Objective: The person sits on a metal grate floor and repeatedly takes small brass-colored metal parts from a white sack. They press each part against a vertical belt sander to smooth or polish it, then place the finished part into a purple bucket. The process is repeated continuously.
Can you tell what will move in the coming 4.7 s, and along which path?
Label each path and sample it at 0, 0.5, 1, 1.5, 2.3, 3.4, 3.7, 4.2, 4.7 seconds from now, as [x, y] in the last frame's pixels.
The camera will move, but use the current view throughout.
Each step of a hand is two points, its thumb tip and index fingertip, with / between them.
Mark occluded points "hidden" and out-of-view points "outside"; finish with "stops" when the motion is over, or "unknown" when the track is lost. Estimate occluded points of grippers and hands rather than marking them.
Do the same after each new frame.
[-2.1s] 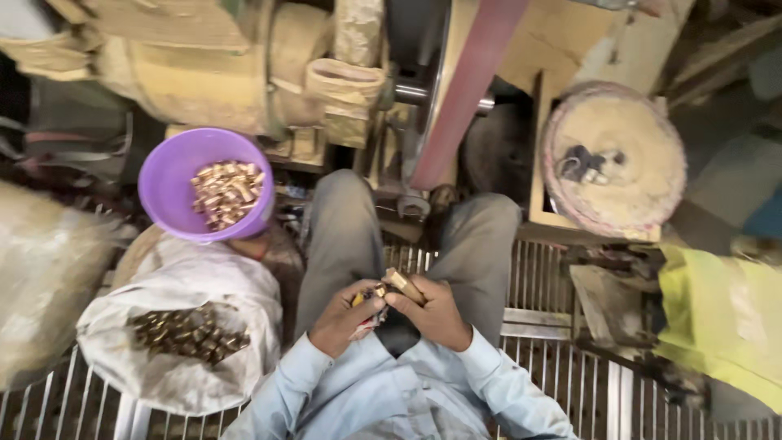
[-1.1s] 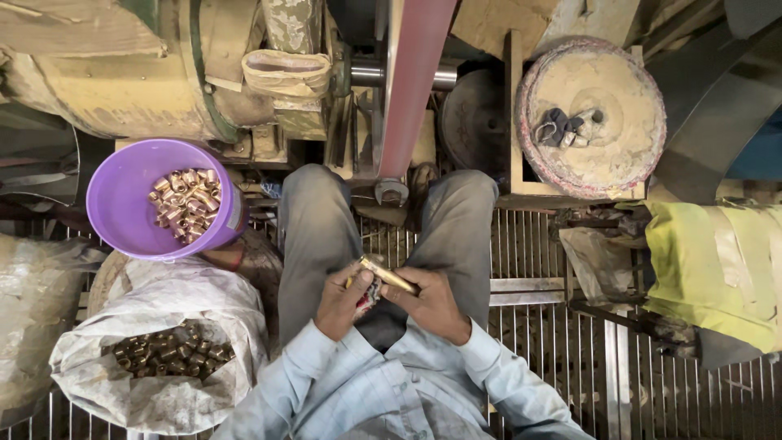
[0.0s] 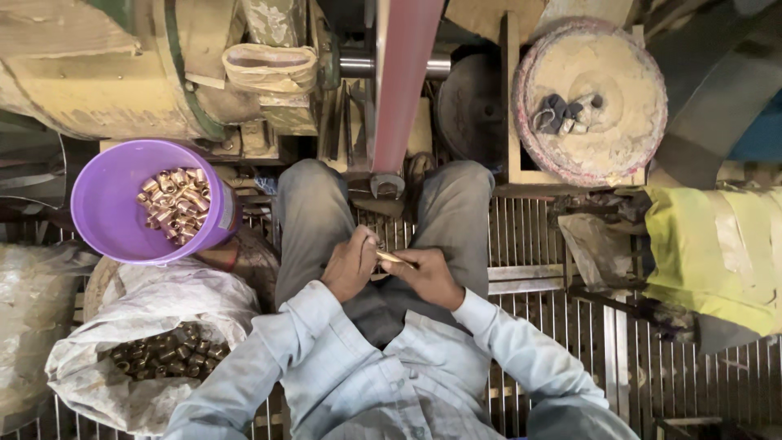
brass holding rod: [395, 259] [397, 253] [404, 254] [410, 203] [413, 180] [419, 191] [417, 180] stops
small brass cap: hidden [375, 241] [381, 249] [385, 202] [389, 179] [389, 189] [391, 178] stops
left hand: [372, 243]/[372, 242] [363, 236]/[368, 228] [383, 259]/[385, 237] [386, 210]/[390, 208] [390, 185]/[396, 185] [393, 196]/[396, 191] [393, 183]/[401, 186] stops
right hand: [389, 264]/[387, 257] [399, 262]/[396, 266] [413, 265]/[405, 260] [409, 213]/[412, 197] [408, 185]/[409, 175] [414, 203]/[411, 190] [412, 187]/[411, 174] [411, 181]/[407, 175] [412, 185]/[412, 170]

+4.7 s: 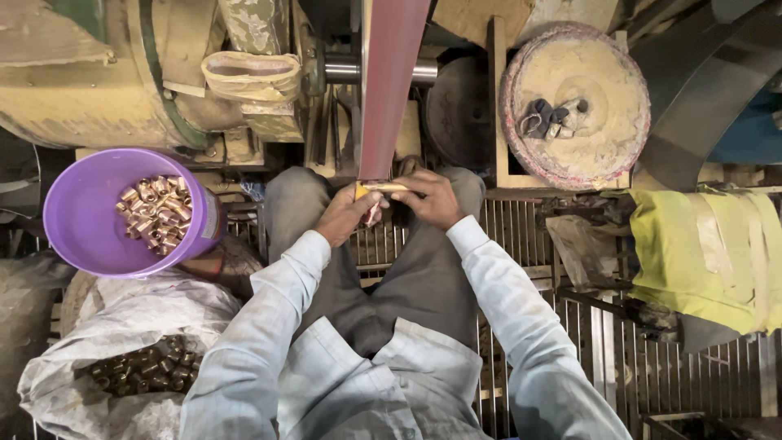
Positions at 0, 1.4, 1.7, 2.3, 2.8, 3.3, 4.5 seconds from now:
right hand: [396, 196]/[395, 180] [404, 206]/[401, 190] [401, 197]/[397, 183] [397, 192]/[394, 182] [395, 180]/[399, 200] [394, 183]/[404, 209] [389, 194]/[390, 179]

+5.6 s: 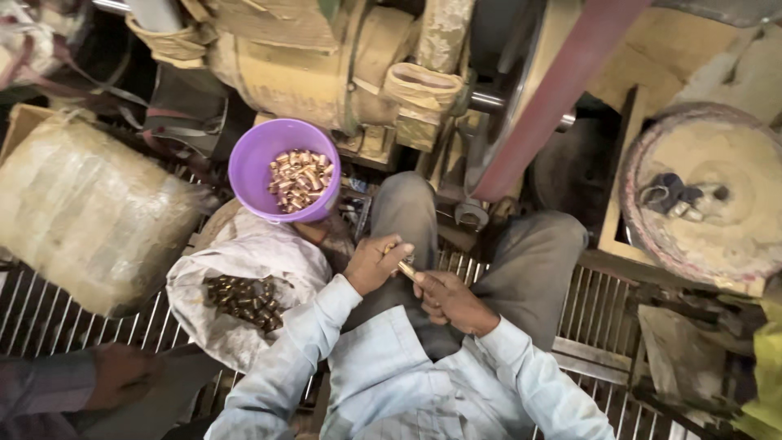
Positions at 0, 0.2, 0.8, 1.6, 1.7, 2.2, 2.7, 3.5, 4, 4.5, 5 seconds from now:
brass holding rod: [412, 274] [396, 274] [416, 289] [425, 279] [425, 278] [422, 283] [413, 291] [469, 298] [469, 288] [467, 295] [464, 295]
small brass cap: hidden hidden hidden hidden hidden hidden [354, 277] [447, 284] [448, 275] [450, 288] [451, 289]
left hand: [408, 247]/[405, 257] [369, 231]/[377, 247] [261, 155]/[248, 147] [236, 270]/[245, 281] [261, 273]/[258, 277] [272, 275]/[263, 275] [355, 286]/[347, 269] [439, 290]/[447, 274] [418, 251]/[421, 256] [446, 269]/[447, 275] [449, 271]/[447, 272]
right hand: [420, 277]/[420, 297] [401, 289]/[419, 289] [425, 299]/[433, 304] [435, 290]/[431, 300] [434, 289]/[431, 298] [431, 293]/[431, 294] [422, 306]/[424, 283] [465, 304]/[468, 289] [473, 302]/[479, 282] [466, 308]/[474, 289] [467, 297]/[463, 295]

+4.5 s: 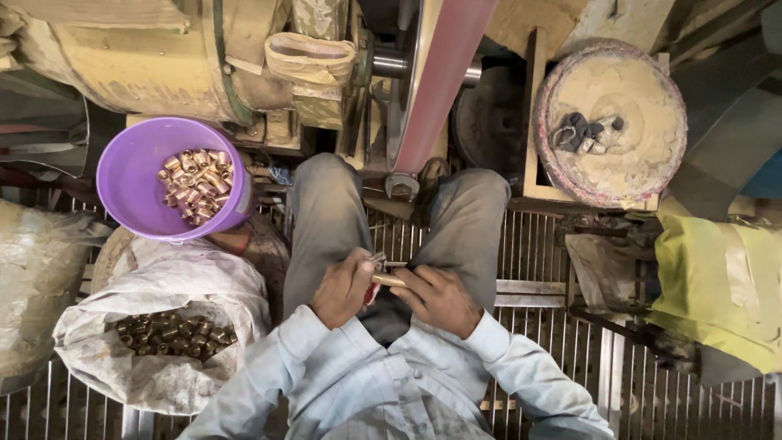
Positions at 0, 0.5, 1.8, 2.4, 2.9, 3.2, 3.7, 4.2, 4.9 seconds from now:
brass holding rod: [392, 281] [390, 282] [389, 281] [424, 272] [425, 224] [424, 190] [424, 181] stops
small brass cap: [374, 277] [377, 277] [377, 273] [394, 262] [400, 221] [401, 189] [401, 179] stops
left hand: [365, 260]/[370, 264] [372, 257]/[372, 258] [370, 248]/[373, 256] [380, 269]/[385, 245] [395, 231]/[405, 212] [401, 196]/[410, 192] [402, 185]/[410, 186] stops
right hand: [394, 294]/[398, 273] [393, 283]/[390, 280] [390, 282]/[384, 289] [421, 281]/[425, 266] [428, 234]/[429, 214] [431, 197]/[433, 182] [429, 185]/[429, 172] stops

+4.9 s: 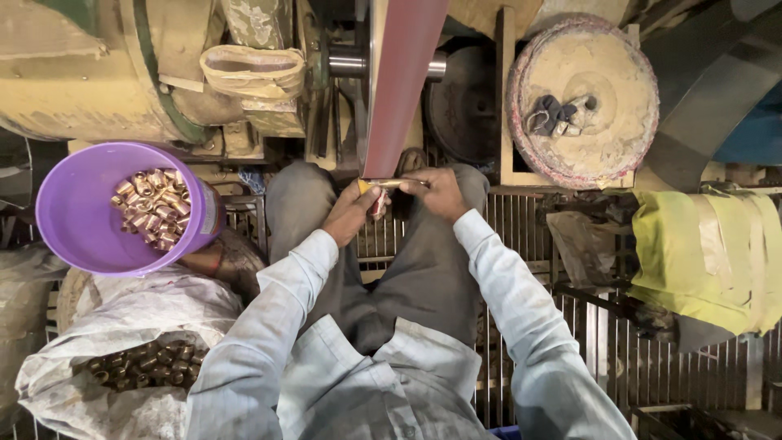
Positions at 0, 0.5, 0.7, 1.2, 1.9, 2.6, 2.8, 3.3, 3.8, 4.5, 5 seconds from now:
brass holding rod: [402, 183] [405, 201] [406, 190] [402, 183] [398, 182] [397, 182] [395, 182] [405, 184] [393, 183] [389, 183] [403, 189]
small brass cap: [375, 183] [377, 200] [379, 188] [374, 182] [375, 182] [371, 181] [371, 183] [373, 184] [369, 182] [367, 182] [373, 190]
left hand: [377, 188]/[384, 187] [377, 207]/[381, 191] [375, 195]/[383, 193] [375, 188]/[381, 186] [375, 185]/[380, 188] [374, 190]/[380, 186] [375, 190]/[381, 188] [375, 193]/[383, 187] [373, 189]/[378, 188] [371, 189]/[378, 186] [376, 202]/[383, 188]
right hand: [403, 184]/[402, 174] [409, 202]/[404, 203] [403, 197]/[403, 179] [401, 186]/[400, 176] [403, 179]/[401, 184] [400, 187]/[399, 176] [401, 181]/[400, 186] [403, 191]/[402, 184] [397, 190]/[397, 173] [397, 173]/[401, 193] [405, 200]/[403, 187]

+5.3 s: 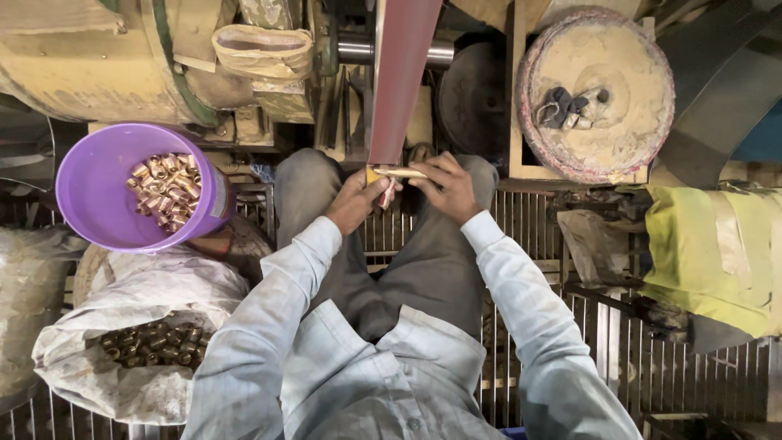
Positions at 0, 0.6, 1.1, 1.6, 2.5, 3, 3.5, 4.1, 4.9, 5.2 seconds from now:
brass holding rod: [408, 174] [410, 169] [410, 176] [350, 275] [336, 293] [332, 298] [324, 304] [312, 319] [362, 308] [364, 306]
small brass cap: [384, 171] [382, 169] [382, 173] [322, 264] hidden hidden hidden hidden hidden hidden
small brass cap: hidden hidden hidden hidden hidden hidden hidden [179, 349] [333, 299] [341, 296]
left hand: [388, 181]/[396, 180] [386, 177]/[393, 173] [388, 184]/[394, 179] [324, 273]/[339, 251] [106, 192]/[92, 191] [99, 343]/[126, 345] [210, 329]/[206, 323] [180, 352]/[174, 331] [327, 310]/[342, 293] [337, 305]/[353, 290]
right hand: [412, 183]/[413, 163] [411, 173]/[411, 164] [415, 163]/[419, 188] [371, 272]/[371, 298] [332, 307]/[347, 302] [329, 311]/[339, 309] [322, 317]/[329, 305] [317, 332]/[313, 308] [364, 319]/[366, 294] [366, 315]/[368, 293]

